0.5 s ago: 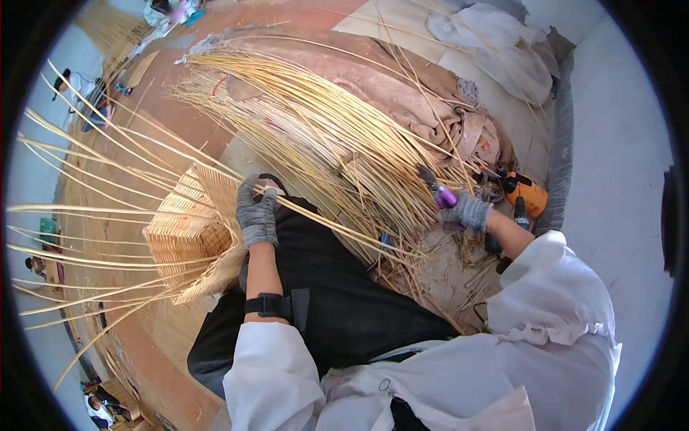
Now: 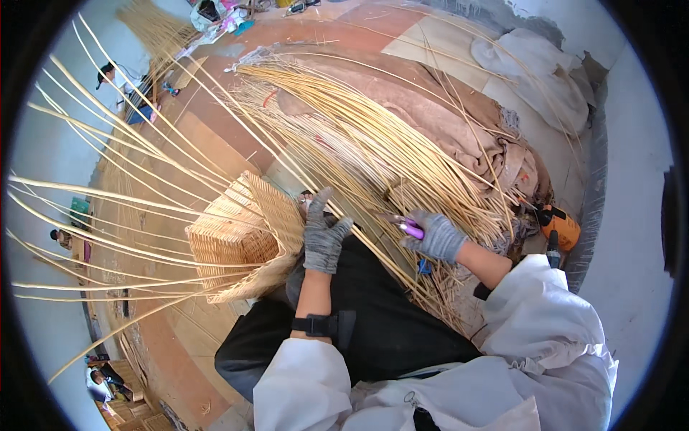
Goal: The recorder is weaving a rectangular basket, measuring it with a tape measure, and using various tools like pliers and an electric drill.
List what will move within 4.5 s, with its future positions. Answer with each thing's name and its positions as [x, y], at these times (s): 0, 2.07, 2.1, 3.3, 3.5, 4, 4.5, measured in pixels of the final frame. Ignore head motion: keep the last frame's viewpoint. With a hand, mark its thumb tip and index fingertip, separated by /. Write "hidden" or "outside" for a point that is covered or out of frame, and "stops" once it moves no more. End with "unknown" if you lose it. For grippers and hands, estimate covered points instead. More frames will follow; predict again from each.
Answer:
small bunch of willow rods: [328, 205] [285, 274] [286, 281] [266, 243] [362, 292] outside [194, 388]
left hand: [347, 226]/[329, 196] [327, 300]/[319, 289] [325, 302]/[322, 290] [335, 368]/[316, 348] [349, 333]/[340, 314] outside [219, 382]/[229, 381]
right hand: [401, 244]/[410, 227] [425, 363]/[408, 358] [443, 338]/[429, 343] [432, 292]/[407, 289] [381, 273]/[341, 253] outside [298, 361]/[298, 357]

